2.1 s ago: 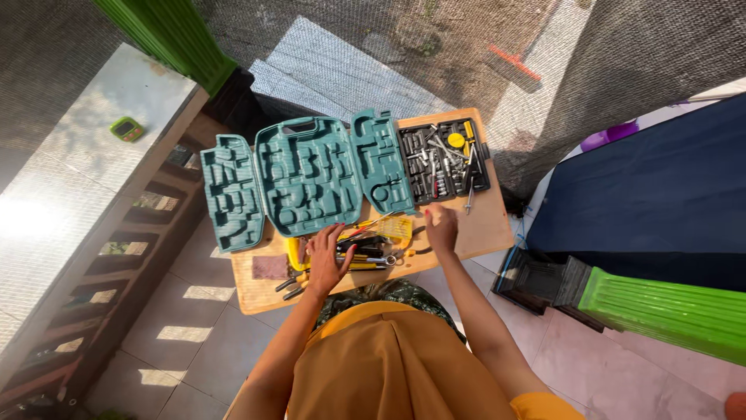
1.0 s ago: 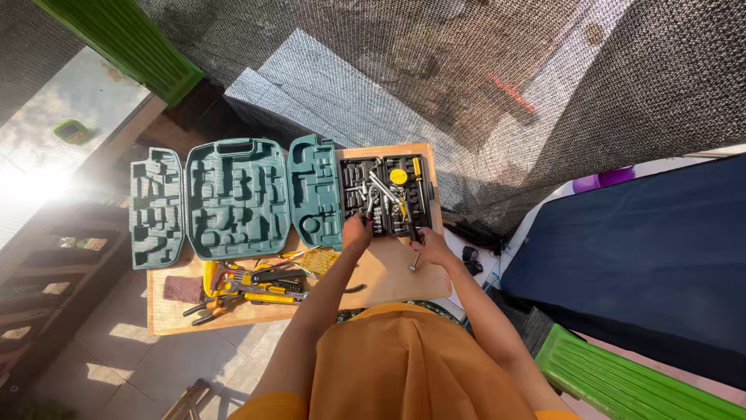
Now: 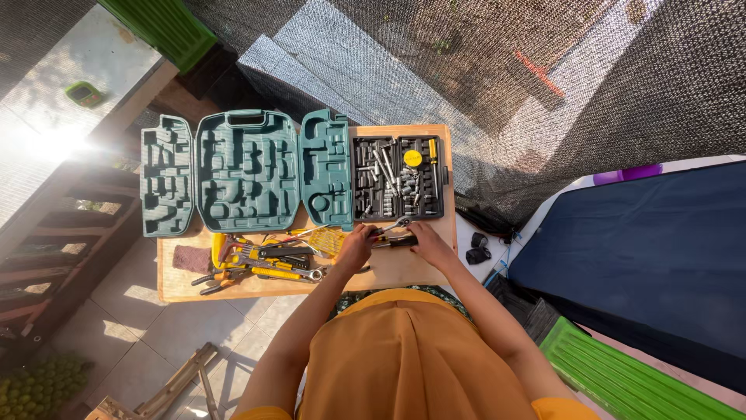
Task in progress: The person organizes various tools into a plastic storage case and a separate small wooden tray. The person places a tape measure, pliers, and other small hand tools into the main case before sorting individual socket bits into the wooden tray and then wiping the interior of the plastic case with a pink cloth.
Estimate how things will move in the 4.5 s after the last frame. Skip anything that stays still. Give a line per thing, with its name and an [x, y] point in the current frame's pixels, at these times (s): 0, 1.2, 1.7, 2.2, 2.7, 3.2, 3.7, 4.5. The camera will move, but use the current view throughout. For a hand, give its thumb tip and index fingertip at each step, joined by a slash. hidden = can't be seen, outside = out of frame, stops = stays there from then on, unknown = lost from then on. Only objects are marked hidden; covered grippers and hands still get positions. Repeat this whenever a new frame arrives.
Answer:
round yellow tape measure: [413, 157] [411, 154] [403, 182] [348, 246] [329, 243] hidden hidden hidden
yellow-handled screwdriver: [432, 152] [432, 152] [432, 152] [432, 152] [426, 140] [428, 143] [353, 220] hidden
left hand: [374, 238]/[376, 229] [370, 227]/[375, 216] [372, 220]/[371, 212] [350, 244]/[345, 238] [334, 244]/[328, 230] [341, 245]/[333, 231] [326, 223]/[318, 217] [346, 216]/[321, 201]
right hand: [412, 250]/[409, 230] [406, 164]/[413, 140] [399, 193]/[407, 171] [397, 213]/[400, 200] [422, 145]/[431, 128] [427, 148]/[434, 134] [367, 226]/[370, 221] [390, 189]/[408, 160]

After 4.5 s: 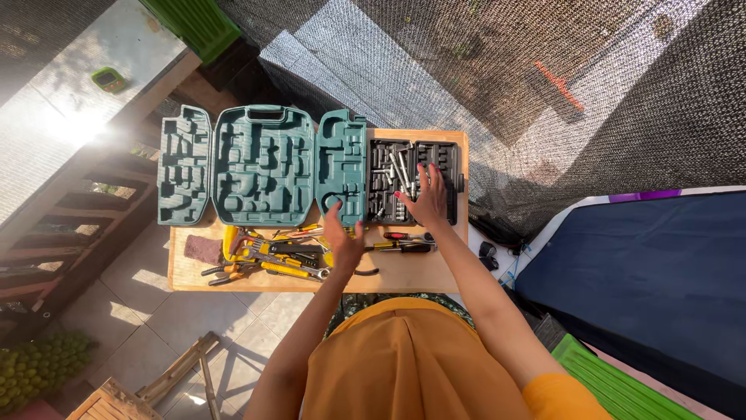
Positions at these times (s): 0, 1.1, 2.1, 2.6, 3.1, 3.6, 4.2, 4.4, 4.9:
black-handled ratchet wrench: [415, 247] [415, 247] [415, 247] [408, 259] [402, 271] [408, 269] stops
bunch of chrome extension bars: [400, 168] [400, 165] [388, 209] [382, 224] [380, 236] [384, 241] hidden hidden hidden
left hand: [356, 221]/[331, 204] [383, 230]/[384, 210] [376, 241]/[368, 225] [384, 261]/[395, 243] [378, 277]/[395, 262] [386, 274]/[387, 246] [391, 274]/[386, 240] [391, 275]/[388, 241] [384, 228]/[378, 201]
right hand: [401, 196]/[421, 167] [408, 180]/[418, 181] [402, 219]/[412, 222] [396, 236]/[406, 233] [394, 244]/[403, 243] [396, 251]/[403, 246] [402, 258]/[396, 240] [402, 255]/[398, 238] [403, 165]/[404, 151]

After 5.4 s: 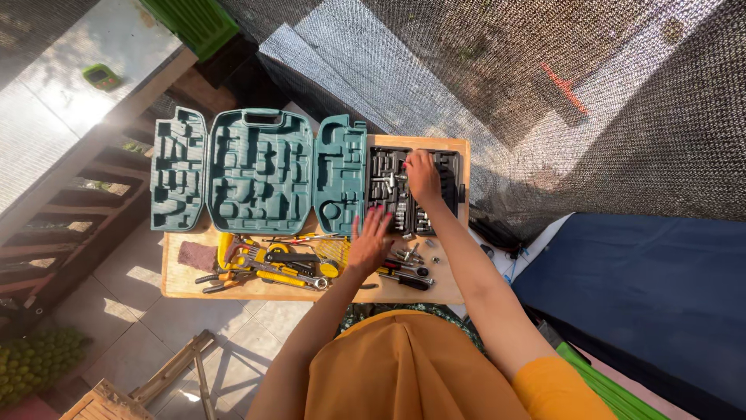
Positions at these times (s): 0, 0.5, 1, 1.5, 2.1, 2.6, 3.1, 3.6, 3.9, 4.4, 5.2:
small chrome socket: hidden hidden hidden [440, 229] [439, 232] [440, 231] [436, 240] [422, 250] hidden hidden hidden
left hand: [389, 241]/[386, 212] [409, 268]/[416, 246] [406, 259]/[411, 242] [414, 266]/[425, 246] [418, 269]/[424, 251] [405, 268]/[408, 257] [399, 269]/[412, 254] [408, 279]/[413, 251] [414, 297]/[422, 256] [429, 303]/[447, 270] [410, 295]/[422, 264]
right hand: [406, 166]/[410, 163] [431, 242]/[429, 238] [445, 229]/[447, 222] [439, 235]/[446, 226] [438, 234]/[448, 228] [439, 235]/[444, 227] [438, 242]/[441, 235] [425, 251]/[425, 242] [446, 220]/[449, 207] [445, 214]/[444, 202] [426, 228]/[426, 219]

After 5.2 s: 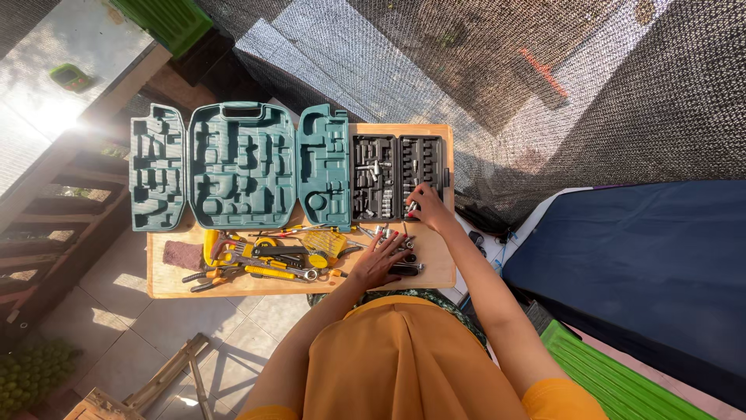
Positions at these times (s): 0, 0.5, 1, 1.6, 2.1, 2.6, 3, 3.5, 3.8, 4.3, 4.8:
small chrome socket: [413, 207] [411, 207] [408, 233] hidden hidden hidden hidden hidden hidden hidden hidden
left hand: [400, 280]/[410, 249] [395, 279]/[396, 237] [398, 281]/[393, 231] [397, 276]/[398, 238] [398, 274]/[397, 236] [399, 273]/[397, 237] [399, 273]/[397, 236] [395, 236]/[390, 217] [383, 220]/[380, 212] stops
right hand: [413, 214]/[412, 204] [414, 213]/[417, 205] [401, 238]/[405, 231] [414, 213]/[407, 204] [424, 177]/[413, 169] [417, 184]/[411, 175] [418, 187]/[414, 178] [418, 200]/[417, 189] [416, 200]/[414, 189] [415, 193]/[413, 186] [417, 206]/[416, 204]

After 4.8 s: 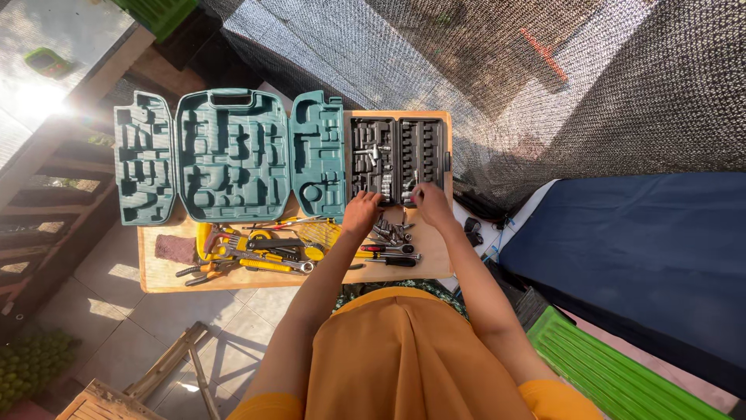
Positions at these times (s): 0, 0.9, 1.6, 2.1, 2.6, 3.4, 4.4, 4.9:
small chrome socket: hidden [412, 185] [412, 187] [410, 189] [411, 192] [394, 218] hidden hidden
left hand: [381, 210]/[379, 201] [370, 209]/[379, 198] [372, 208]/[380, 194] [379, 220]/[393, 210] [384, 247]/[388, 238] [360, 223]/[367, 211] [372, 240]/[376, 233] [385, 241]/[392, 223]
right hand: [417, 198]/[416, 196] [417, 188]/[415, 183] [416, 192]/[415, 180] [414, 193]/[411, 183] [414, 197]/[415, 186] [398, 221]/[395, 214] [416, 207]/[414, 199] [398, 223]/[399, 219]

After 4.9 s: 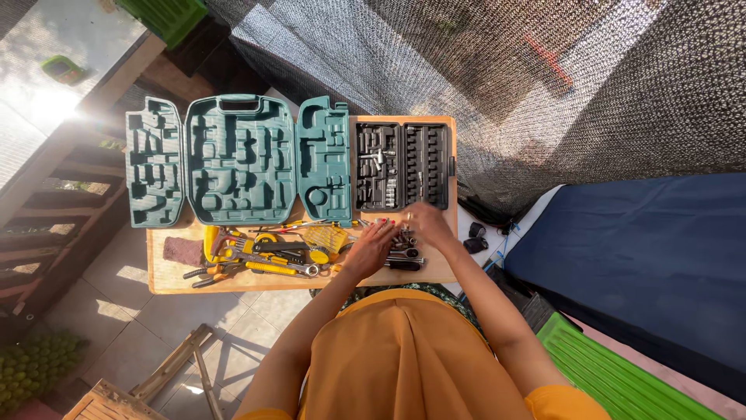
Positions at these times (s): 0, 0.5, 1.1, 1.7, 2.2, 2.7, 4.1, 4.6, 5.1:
left hand: [388, 245]/[395, 226] [392, 251]/[399, 231] [393, 251]/[400, 232] [394, 250]/[396, 223] [395, 253]/[402, 230] [397, 252]/[403, 228] [364, 218]/[370, 212] stops
right hand: [401, 226]/[403, 223] [424, 192]/[420, 175] [424, 191]/[423, 188] [402, 240]/[402, 231] [424, 138]/[425, 131] [424, 127]/[423, 122] [393, 181]/[396, 170] [398, 158]/[395, 154] [369, 165]/[373, 154]

